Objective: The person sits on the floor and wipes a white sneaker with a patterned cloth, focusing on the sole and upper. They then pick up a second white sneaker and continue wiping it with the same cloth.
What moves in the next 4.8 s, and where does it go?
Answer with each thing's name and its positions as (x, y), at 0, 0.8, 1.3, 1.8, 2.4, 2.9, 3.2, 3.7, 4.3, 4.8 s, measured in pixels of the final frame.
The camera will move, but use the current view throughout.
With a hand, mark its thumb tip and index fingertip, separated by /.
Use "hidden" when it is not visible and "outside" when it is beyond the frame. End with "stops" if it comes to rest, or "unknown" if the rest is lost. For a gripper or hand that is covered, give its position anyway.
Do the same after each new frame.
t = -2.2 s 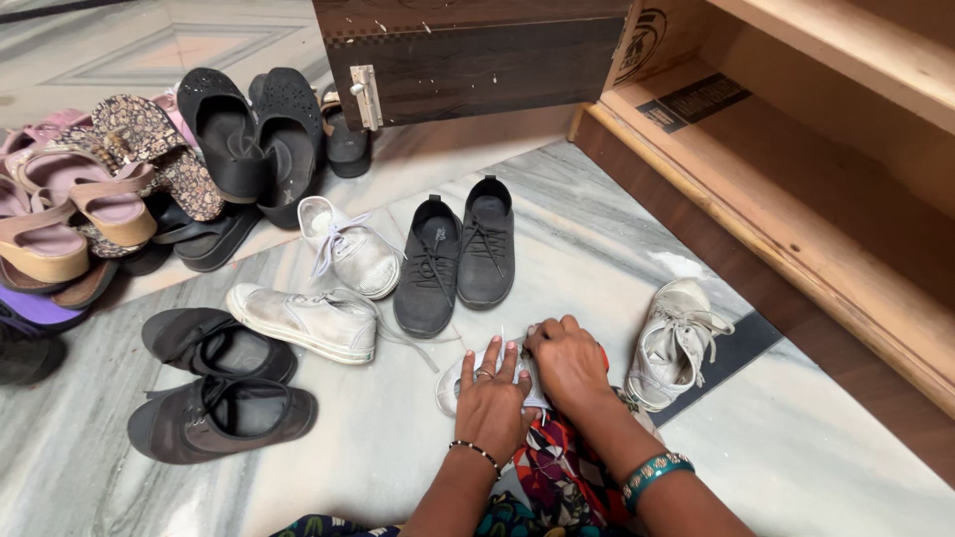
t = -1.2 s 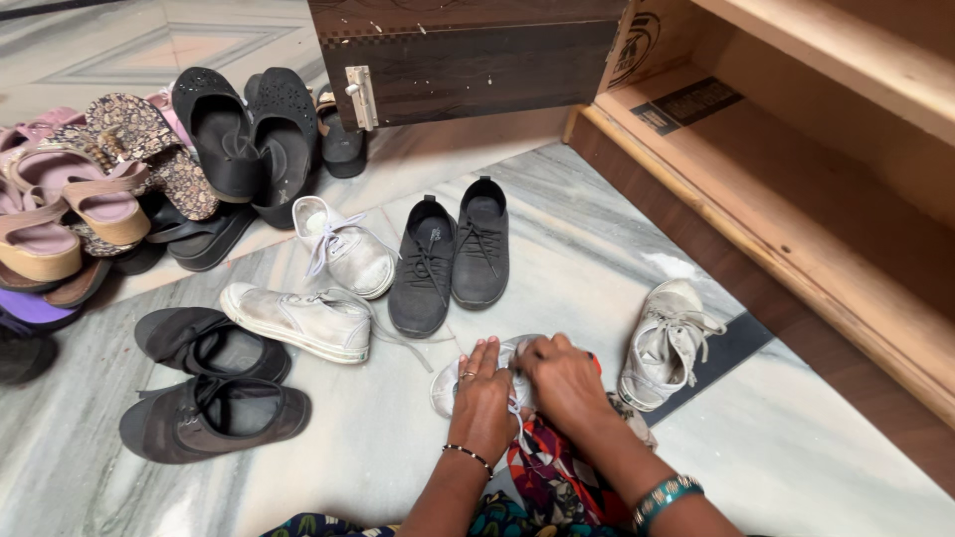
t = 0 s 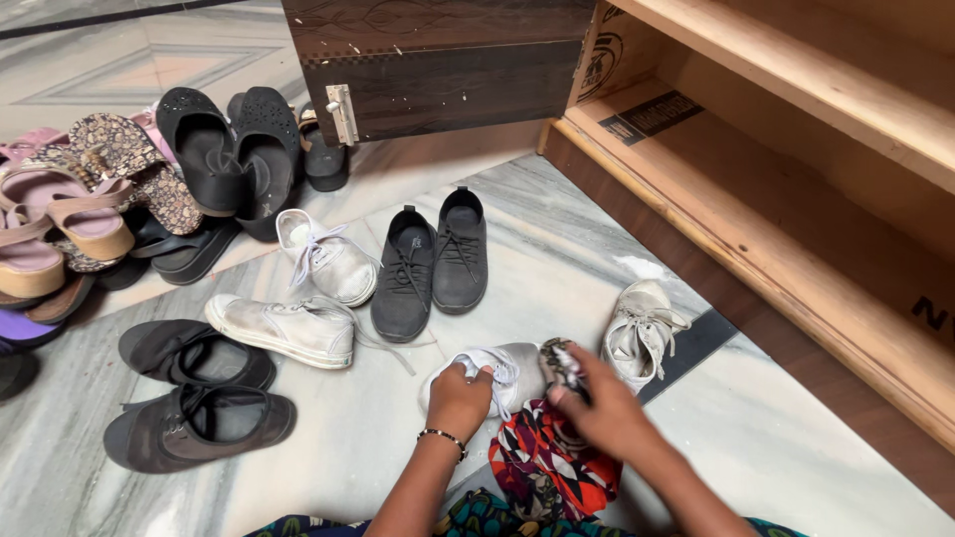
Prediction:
white sneaker with lavender laces: (489, 374) (497, 376) (486, 371) (502, 363) (502, 374) (482, 378) (497, 372) (476, 369) (494, 359) (496, 340)
red patterned cloth: (552, 447) (536, 451) (534, 444) (564, 435) (567, 438) (549, 455) (564, 444) (537, 447) (540, 446) (517, 450)
left hand: (489, 367)/(466, 369) (504, 388)/(506, 376) (506, 394)/(503, 387) (522, 381)/(524, 382) (539, 395)/(537, 401) (525, 394)/(525, 395) (528, 393)/(528, 396) (530, 376)/(525, 392) (522, 364)/(506, 380) (497, 347)/(506, 342)
right hand: (550, 389)/(566, 338) (550, 398)/(519, 351) (530, 405)/(489, 354) (596, 354)/(574, 305) (587, 362)/(566, 321) (554, 375)/(506, 344) (582, 378)/(566, 336) (544, 374)/(518, 322) (550, 381)/(577, 342) (536, 391)/(546, 337)

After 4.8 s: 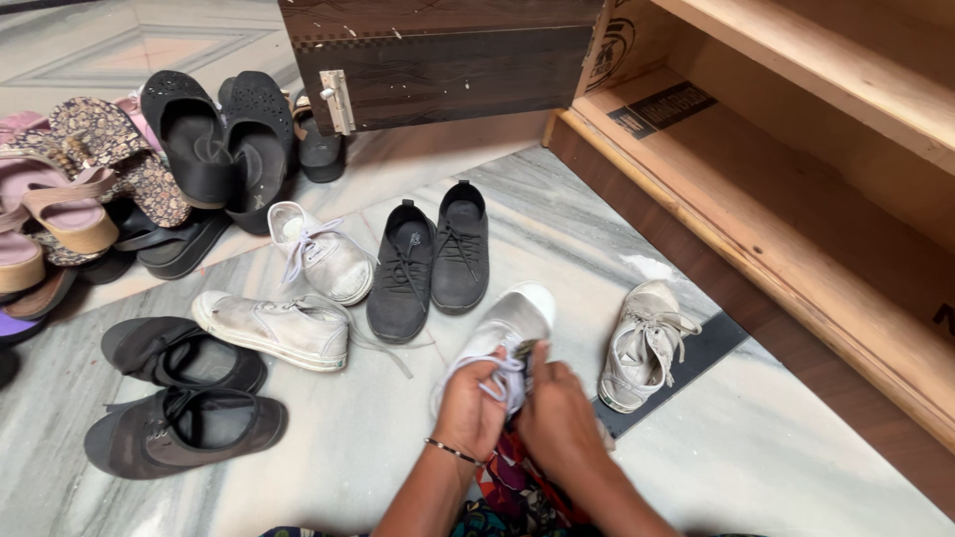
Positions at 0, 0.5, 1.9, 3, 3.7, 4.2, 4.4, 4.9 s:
white sneaker with lavender laces: (495, 346) (495, 356) (204, 341) (260, 391) stops
white sneaker with lavender laces: (321, 254) (321, 254) (321, 254) (321, 254) (321, 254) (321, 254) (321, 254) (300, 243)
red patterned cloth: (516, 459) (537, 464) (520, 466) (524, 467) (515, 468) (519, 469) (516, 466) (508, 461)
off-white canvas sneaker: (273, 328) (273, 328) (273, 328) (242, 318) (280, 314) (148, 428) stops
left hand: (497, 351)/(507, 346) (512, 365)/(518, 359) (187, 339)/(197, 332) (298, 309)/(279, 292) (326, 311)/(317, 291) (225, 365)/(211, 365) (259, 360)/(239, 362) (376, 301)/(333, 235)
right hand: (537, 398)/(548, 341) (537, 400)/(540, 367) (515, 417)/(505, 379) (513, 425)/(503, 382) (509, 426)/(502, 385) stops

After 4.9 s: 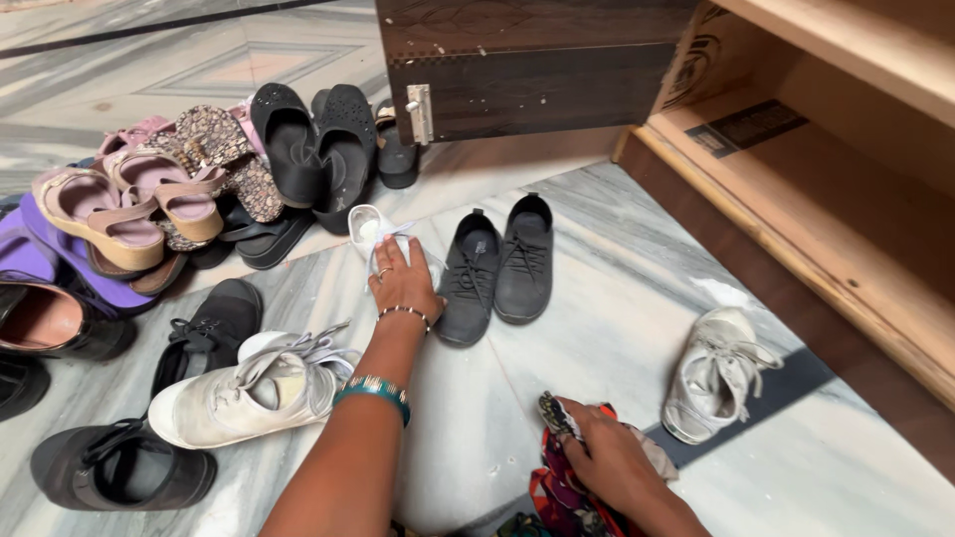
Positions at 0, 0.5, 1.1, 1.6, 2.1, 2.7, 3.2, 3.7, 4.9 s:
white sneaker with lavender laces: (379, 243) (388, 261) (524, 376) (546, 423) (557, 415) (550, 399) (509, 415) (505, 407) (511, 406)
red patterned cloth: (567, 477) (564, 477) (588, 473) (590, 492) (606, 482) (597, 481) (600, 499) (601, 493) (597, 490)
left hand: (444, 304)/(408, 237) (413, 320)/(394, 282) (524, 381)/(501, 373) (551, 415)/(523, 419) (572, 413)/(576, 413) (547, 408)/(517, 381) (573, 480)/(564, 383) (572, 489)/(560, 381) (574, 462)/(574, 395)
right hand: (567, 439)/(556, 398) (561, 439)/(552, 403) (621, 411)/(634, 368) (616, 462)/(608, 422) (631, 414)/(630, 378) (617, 404)/(613, 382) (594, 451)/(591, 427) (588, 451)/(590, 423) (585, 410)/(588, 402)

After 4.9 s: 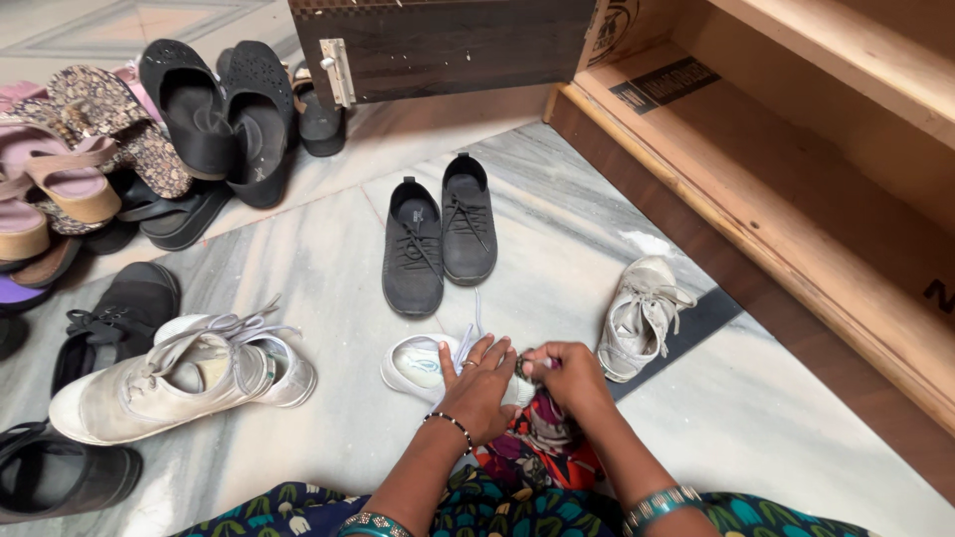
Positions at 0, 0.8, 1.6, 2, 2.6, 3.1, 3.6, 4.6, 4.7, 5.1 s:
left hand: (515, 416)/(513, 354) (518, 416)/(510, 356) (519, 405)/(498, 346) (513, 404)/(504, 347) (503, 402)/(497, 346) (511, 399)/(499, 347) (511, 397)/(501, 347) (506, 393)/(503, 342) stops
right hand: (524, 367)/(527, 359) (544, 388)/(546, 385) (528, 399)/(532, 386) (543, 360)/(547, 352) (550, 365)/(548, 362) (532, 375)/(539, 370) (525, 395)/(528, 385) (540, 394)/(533, 384) (560, 351)/(551, 348) (532, 369)/(529, 346)

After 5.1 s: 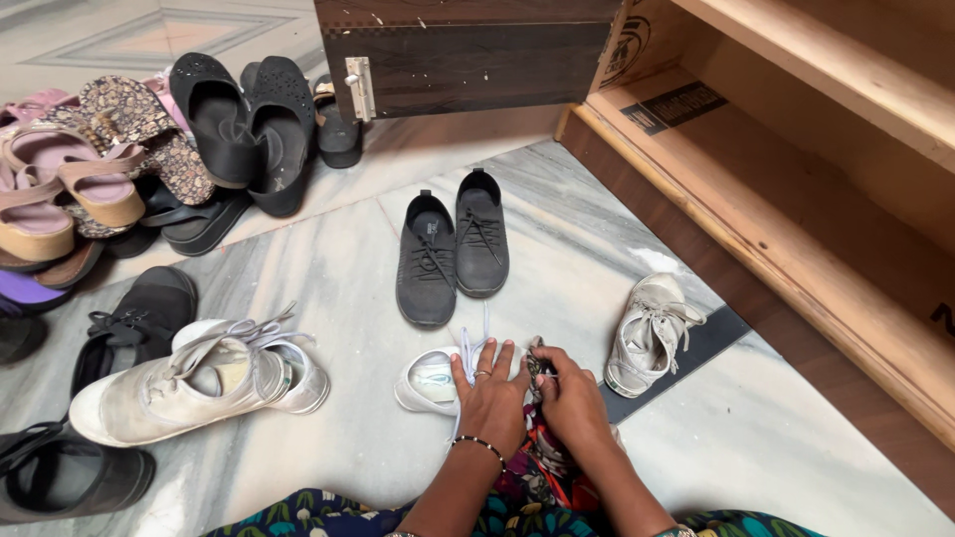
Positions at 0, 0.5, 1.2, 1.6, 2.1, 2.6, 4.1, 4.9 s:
white sneaker with lavender laces: (460, 380) (460, 377) (470, 380) (511, 341) (545, 321) (514, 352) (530, 347) (538, 343)
red patterned cloth: (543, 447) (533, 436) (548, 445) (559, 430) (581, 431) (560, 420) (564, 425) (570, 425)
left hand: (510, 403)/(525, 364) (510, 395)/(524, 367) (510, 399)/(521, 362) (540, 361)/(540, 333) (566, 372)/(541, 267) (529, 338)/(519, 297) (549, 369)/(544, 305) (554, 373)/(549, 306)
right hand: (541, 380)/(539, 358) (543, 389)/(531, 359) (555, 368)/(549, 347) (585, 331)/(576, 311) (576, 355)/(577, 306) (541, 348)/(532, 308) (569, 345)/(546, 345) (568, 331)/(555, 321)

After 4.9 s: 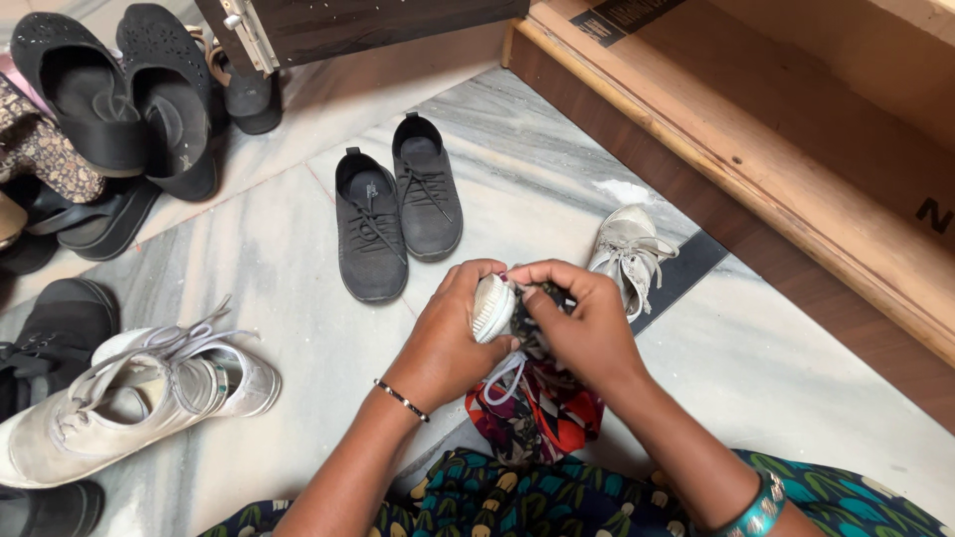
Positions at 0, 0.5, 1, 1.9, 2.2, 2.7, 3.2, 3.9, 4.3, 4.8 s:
white sneaker with lavender laces: (492, 313) (492, 315) (482, 307) (479, 318) (477, 316) (470, 321) (486, 324) (477, 310) (460, 318) (469, 333)
red patterned cloth: (537, 395) (535, 397) (536, 381) (518, 395) (521, 404) (524, 399) (539, 404) (528, 391) (529, 410) (514, 386)
left hand: (513, 343)/(499, 270) (518, 357)/(488, 256) (518, 343)/(460, 253) (506, 369)/(464, 272) (507, 366)/(455, 267) (522, 392)/(469, 267) (521, 397)/(427, 230) (517, 365)/(461, 262) (488, 387)/(453, 269) (493, 384)/(480, 285)
right hand: (526, 294)/(510, 285) (515, 292)/(506, 268) (517, 326)/(556, 227) (513, 304)/(505, 294) (503, 301)/(499, 317) (501, 336)/(521, 331) (517, 370)/(536, 353) (512, 321)/(516, 316) (491, 360)/(499, 352) (485, 340)/(481, 287)

